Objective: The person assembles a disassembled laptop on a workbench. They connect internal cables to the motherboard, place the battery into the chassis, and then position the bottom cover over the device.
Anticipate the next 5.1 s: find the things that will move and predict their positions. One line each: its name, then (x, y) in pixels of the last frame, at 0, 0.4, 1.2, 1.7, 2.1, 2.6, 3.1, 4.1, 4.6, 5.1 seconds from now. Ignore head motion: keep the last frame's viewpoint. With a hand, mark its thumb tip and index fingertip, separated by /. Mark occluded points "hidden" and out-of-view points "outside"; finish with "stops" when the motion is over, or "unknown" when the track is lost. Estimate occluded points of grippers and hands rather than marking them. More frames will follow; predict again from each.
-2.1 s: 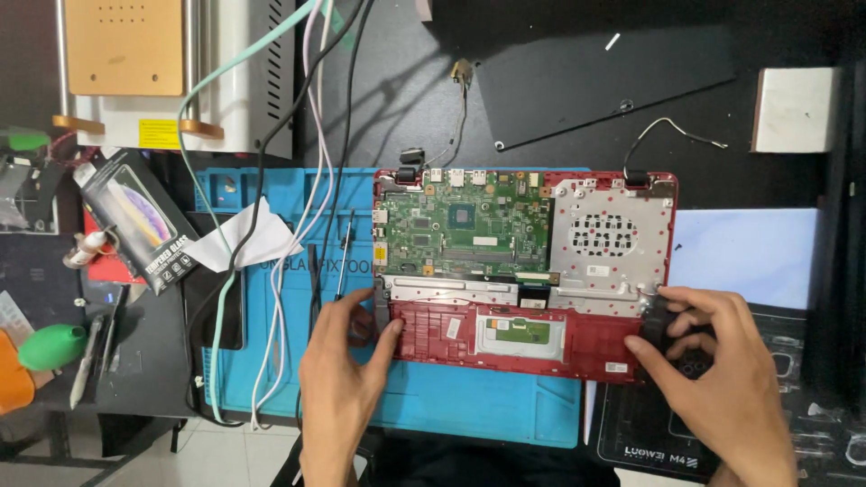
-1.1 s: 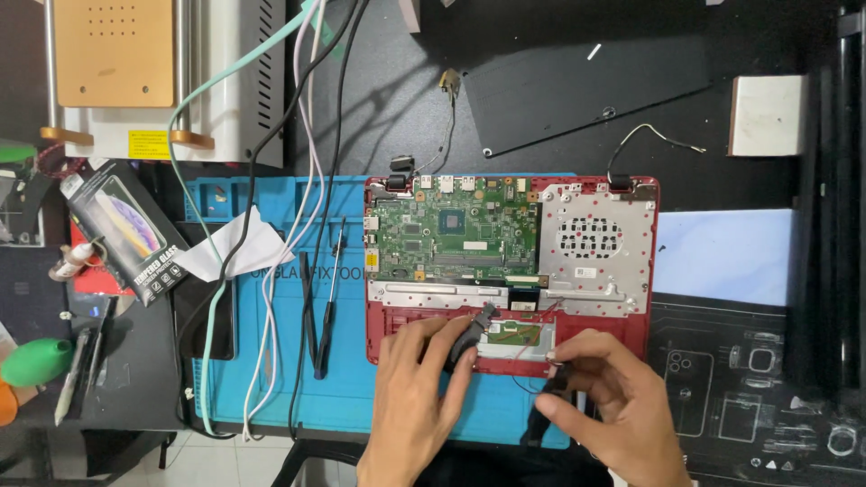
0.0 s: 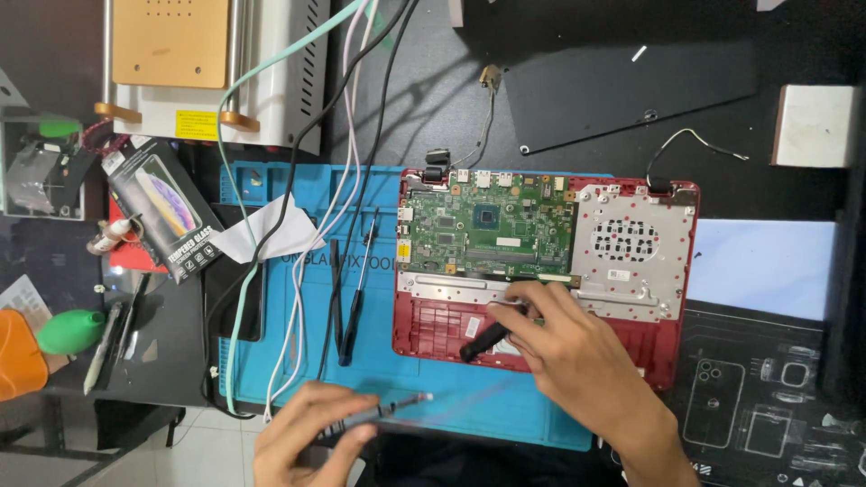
black laptop speaker: (490, 337) (528, 355) (696, 361) (678, 355) (675, 356) (676, 357) (676, 361) (679, 353) (684, 346) (677, 339)
black laptop speaker: (363, 418) (356, 355) (386, 319) (385, 318) (385, 318) (384, 317) (387, 321) (395, 313) (402, 309) (406, 316)
left hand: (374, 423)/(363, 398) (355, 362)/(349, 344) (394, 347)/(384, 331) (392, 342)/(380, 331) (390, 340)/(379, 328) (392, 337)/(380, 328) (396, 342)/(386, 326) (402, 334)/(395, 316) (402, 341)/(400, 326) (401, 343)/(409, 297)
right hand: (518, 342)/(493, 307) (541, 371)/(548, 345) (675, 368)/(690, 361) (665, 360)/(674, 345) (662, 361)/(672, 346) (662, 362)/(670, 347) (664, 365)/(673, 349) (667, 360)/(676, 344) (671, 358)/(685, 337) (672, 351)/(686, 329)

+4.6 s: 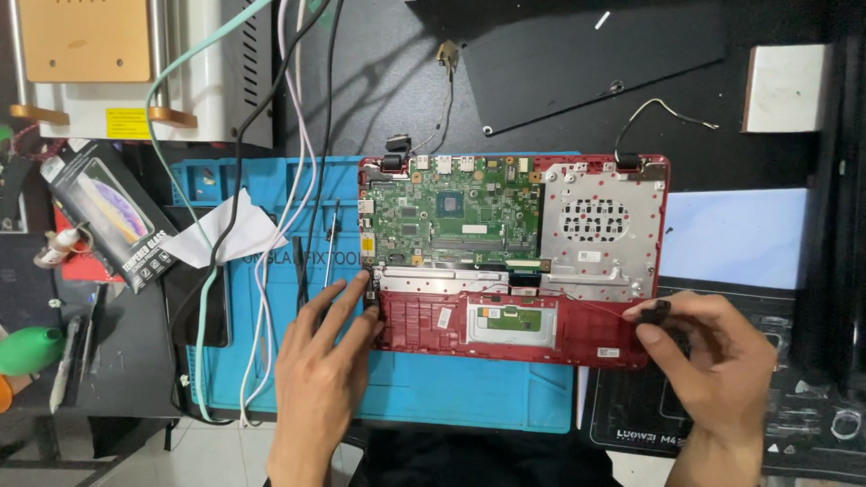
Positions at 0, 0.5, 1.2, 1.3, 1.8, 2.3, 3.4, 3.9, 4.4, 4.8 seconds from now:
black laptop speaker: (371, 298) (374, 305) (384, 308) stops
left hand: (373, 331)/(370, 316) (371, 333)/(375, 285) (379, 343)/(387, 287) stops
right hand: (647, 328)/(660, 306) (648, 321)/(661, 298) (658, 326)/(677, 275) (664, 330)/(682, 279) (666, 343)/(676, 301) (665, 336)/(681, 306) (646, 330)/(685, 284) (655, 340)/(670, 302) (648, 348)/(667, 292) (642, 341)/(663, 287)

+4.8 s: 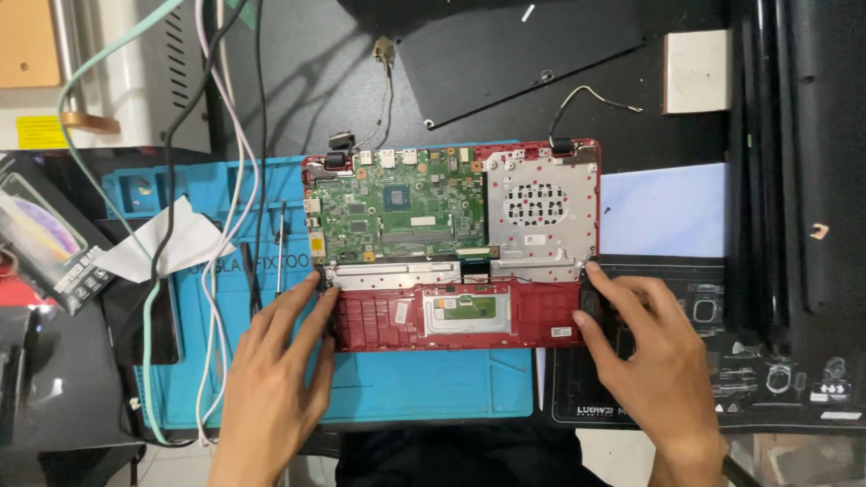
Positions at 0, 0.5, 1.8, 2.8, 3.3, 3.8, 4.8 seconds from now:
left hand: (326, 349)/(328, 290) (335, 339)/(320, 298) (334, 353)/(333, 289) (385, 346)/(375, 290) (386, 345)/(383, 284) (389, 342)/(390, 276) (434, 352)/(421, 288)
right hand: (579, 318)/(593, 264) (432, 335)/(425, 303) (437, 324)/(400, 292) (461, 334)/(423, 293) (458, 328)/(428, 288) (453, 308)/(435, 281) (496, 331)/(477, 296)

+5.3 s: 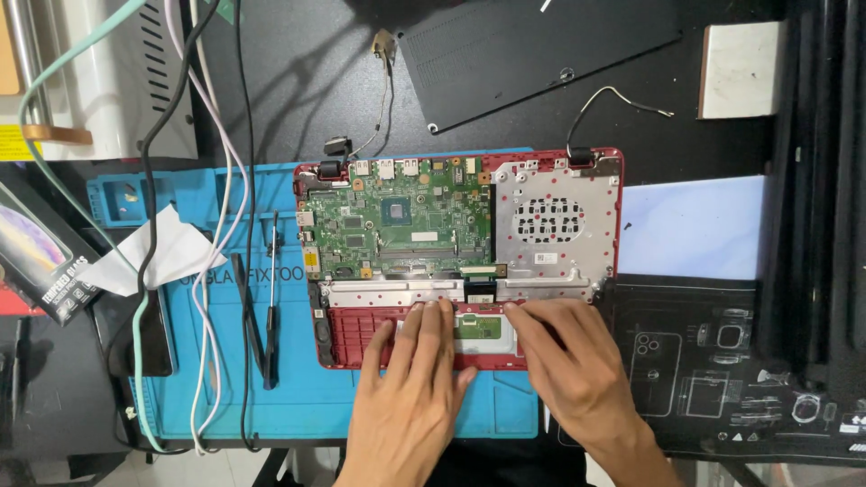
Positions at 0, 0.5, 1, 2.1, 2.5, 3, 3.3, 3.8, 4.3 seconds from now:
left hand: (473, 368)/(441, 300) (486, 369)/(477, 304) (509, 367)/(485, 302) (528, 372)/(511, 296) (527, 368)/(509, 300) (535, 369)/(513, 298) (534, 369)/(520, 301) (545, 371)/(525, 295) (539, 366)/(525, 303)
right hand: (525, 331)/(514, 304) (537, 349)/(512, 308) (543, 333)/(545, 304) (558, 345)/(550, 307) (552, 339)/(549, 303) (552, 341)/(543, 305) (553, 339)/(546, 303) (560, 345)/(555, 307) (557, 348)/(552, 307)

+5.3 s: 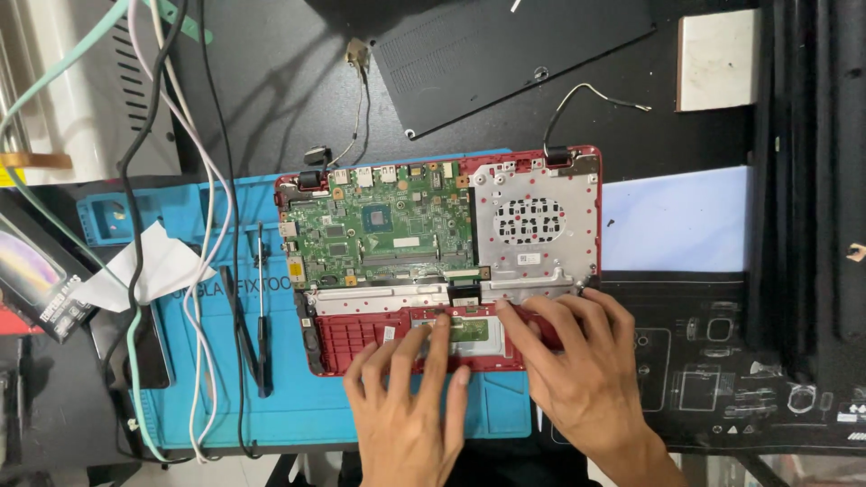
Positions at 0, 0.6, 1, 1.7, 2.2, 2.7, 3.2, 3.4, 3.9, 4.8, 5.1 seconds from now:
black laptop speaker: (593, 285) (593, 285) (593, 285) (593, 285) (593, 285) (593, 285) (609, 322) (610, 322) (606, 320) (602, 311) (605, 306)
left hand: (464, 373)/(443, 320) (461, 356)/(448, 314) (472, 367)/(450, 313) (424, 361)/(395, 316) (415, 374)/(378, 326) (388, 362)/(366, 330) (480, 370)/(471, 322) (535, 375)/(540, 322) (563, 379)/(558, 317) (580, 369)/(576, 313) (577, 373)/(579, 313)
right hand: (526, 345)/(502, 302) (532, 342)/(488, 311) (522, 338)/(473, 307) (475, 354)/(421, 317) (463, 362)/(436, 313) (466, 365)/(437, 319) (605, 355)/(623, 323) (601, 343)/(647, 304) (593, 332)/(625, 303) (591, 322)/(624, 292) (597, 319)/(620, 291)

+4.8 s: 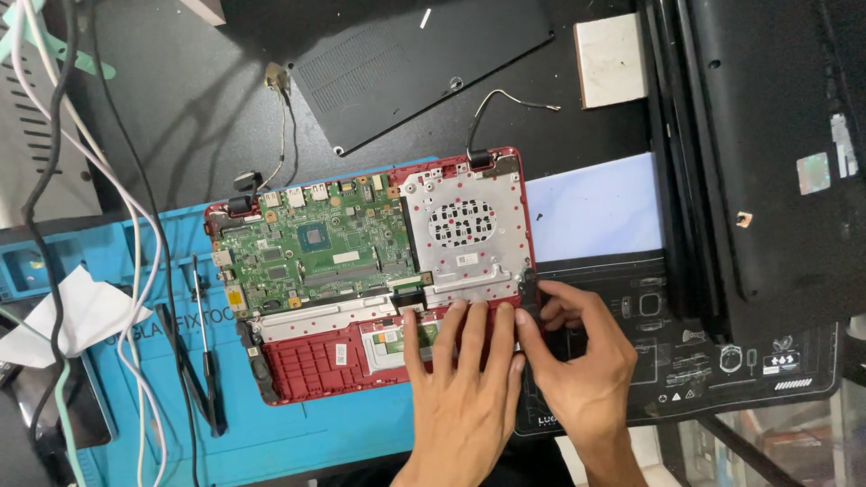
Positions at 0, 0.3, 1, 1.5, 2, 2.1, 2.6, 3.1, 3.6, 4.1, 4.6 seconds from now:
black laptop speaker: (530, 300) (532, 295) (532, 299) (522, 325) stops
left hand: (517, 358)/(504, 305) (515, 362)/(507, 304) (480, 383)/(472, 333) (445, 396)/(431, 348) (392, 408)/(371, 360) (381, 408)/(358, 359) (281, 402)/(245, 365) (234, 366)/(197, 348) (237, 351)/(211, 345) (225, 347)/(211, 345) (229, 341)/(214, 347)
right hand: (523, 312)/(547, 280) (527, 308)/(543, 280) (520, 312)/(539, 286) (498, 334)/(513, 301) (426, 373)/(418, 332) (412, 377)/(397, 337) (400, 374)/(389, 328) (279, 348)/(265, 320) (258, 341)/(249, 323) stops

